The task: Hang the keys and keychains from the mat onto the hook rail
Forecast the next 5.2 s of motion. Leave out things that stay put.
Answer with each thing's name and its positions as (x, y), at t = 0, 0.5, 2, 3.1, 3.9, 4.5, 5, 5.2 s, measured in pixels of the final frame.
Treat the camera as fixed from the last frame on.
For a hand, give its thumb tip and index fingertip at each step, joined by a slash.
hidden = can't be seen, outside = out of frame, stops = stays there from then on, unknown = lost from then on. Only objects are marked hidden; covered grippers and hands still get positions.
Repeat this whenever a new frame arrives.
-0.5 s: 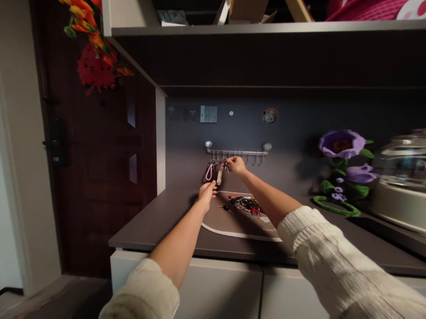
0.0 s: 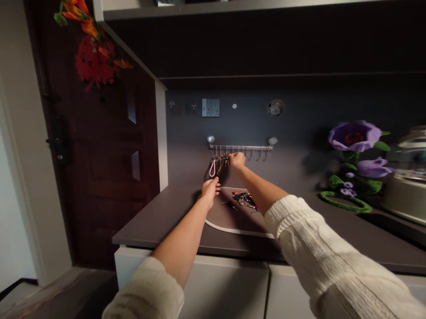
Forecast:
small dark key on ring: hidden hidden (229, 202) (228, 199) (228, 192) stops
left hand: (218, 177)/(219, 181) (218, 177)/(219, 183) (229, 199)/(229, 198) (225, 197)/(226, 199) (230, 190)/(229, 192) (231, 189)/(229, 190) (228, 189)/(226, 192) (229, 191)/(227, 193)
right hand: (230, 155)/(227, 157) (230, 159)/(228, 160) (236, 193)/(233, 194) (233, 195)/(230, 194) (230, 194)/(231, 194) (232, 192)/(231, 191) (235, 189)/(233, 190) (235, 187)/(234, 190)

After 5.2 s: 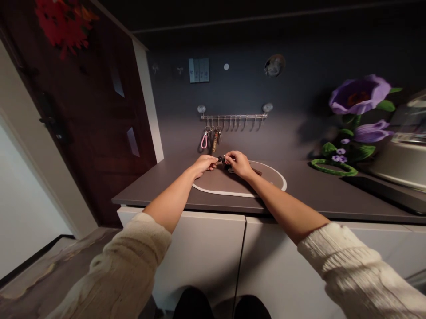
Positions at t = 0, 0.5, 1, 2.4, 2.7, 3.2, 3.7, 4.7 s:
small dark key on ring: (222, 160) (224, 162) (226, 143) (226, 130) (225, 133) (224, 132) (223, 135) (223, 135)
right hand: (226, 157)/(225, 159) (228, 156)/(227, 160) (228, 139)/(227, 141) (229, 126)/(228, 124) (229, 128)/(227, 126) (229, 129)/(227, 128) (232, 134)/(230, 132) (238, 165)/(235, 164)

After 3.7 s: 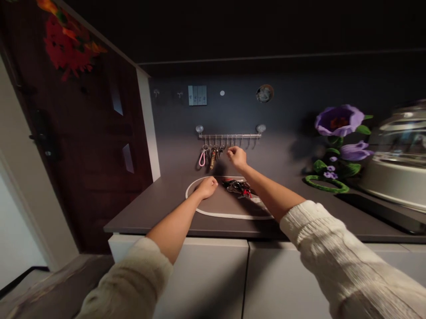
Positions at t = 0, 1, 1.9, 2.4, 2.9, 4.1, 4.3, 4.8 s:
black-headed key on ring: hidden (227, 185) (226, 180) (229, 179) (234, 173) (227, 152) (226, 152) (229, 154)
left hand: (216, 184)/(217, 186) (220, 183)/(221, 184) (225, 173)/(226, 173) (228, 172)/(228, 171) (223, 169)/(224, 170) (218, 167)/(220, 170) stops
right hand: (229, 152)/(227, 151) (236, 183)/(232, 181) (229, 176)/(228, 177) (230, 174)/(231, 176) (235, 169)/(236, 170) (229, 145)/(229, 146) (229, 145)/(229, 146) (228, 149)/(229, 150)

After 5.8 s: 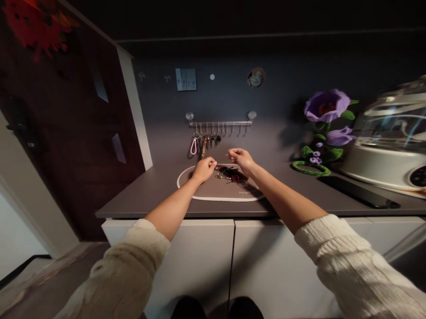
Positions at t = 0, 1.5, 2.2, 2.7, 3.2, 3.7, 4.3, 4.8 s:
silver keys on ring: hidden (220, 172) (218, 173) (220, 172) (222, 169) (227, 156) (223, 138) (220, 138)
right hand: (229, 152)/(229, 152) (225, 170)/(223, 170) (220, 169)/(220, 168) (222, 166)/(223, 168) (225, 163)/(226, 165) (229, 152)/(230, 153) (225, 131)/(226, 134) unknown

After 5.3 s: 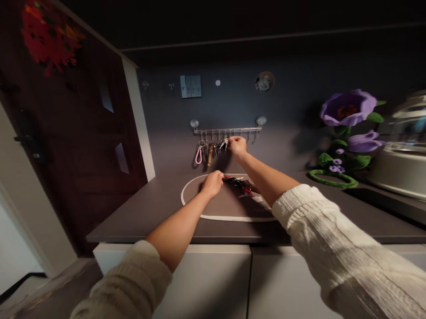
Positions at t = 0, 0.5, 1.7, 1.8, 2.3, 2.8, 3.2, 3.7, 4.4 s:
keys with red charm: (247, 191) (247, 191) (247, 191) (247, 191) (248, 193) (247, 194) (242, 191) (231, 183) (222, 180)
left hand: (222, 175)/(224, 180) (222, 175)/(224, 180) (231, 183)/(233, 182) (235, 185)/(237, 184) (244, 188)/(249, 187) (244, 190)/(246, 191) (238, 186)/(241, 188) (222, 178)/(228, 179) (218, 169)/(219, 170)
right hand: (229, 138)/(227, 139) (231, 139)/(228, 140) (243, 160)/(241, 158) (246, 166)/(243, 164) (254, 182)/(250, 179) (254, 182)/(250, 180) (255, 182)/(250, 180) (256, 182)/(249, 179) (242, 172)/(239, 169)

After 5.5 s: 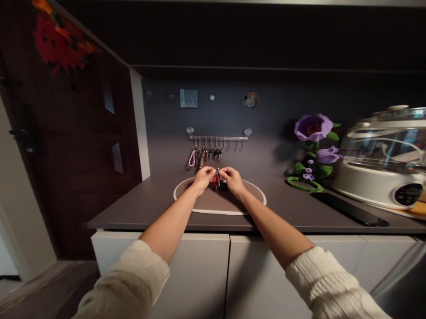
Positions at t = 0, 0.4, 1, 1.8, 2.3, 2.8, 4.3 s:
keys with red charm: (216, 179) (226, 170) (227, 155) (224, 154) (225, 157) stops
left hand: (218, 169)/(215, 171) (215, 170)/(214, 174) (214, 176)/(214, 181) (214, 177)/(214, 181) (213, 177)/(213, 181) (213, 177)/(213, 180) (219, 184)/(220, 185)
right hand: (219, 171)/(220, 173) (226, 162)/(228, 165) (230, 147)/(229, 148) (227, 146)/(227, 146) (226, 149)/(226, 150) (229, 150)/(229, 150) (229, 184)/(227, 183)

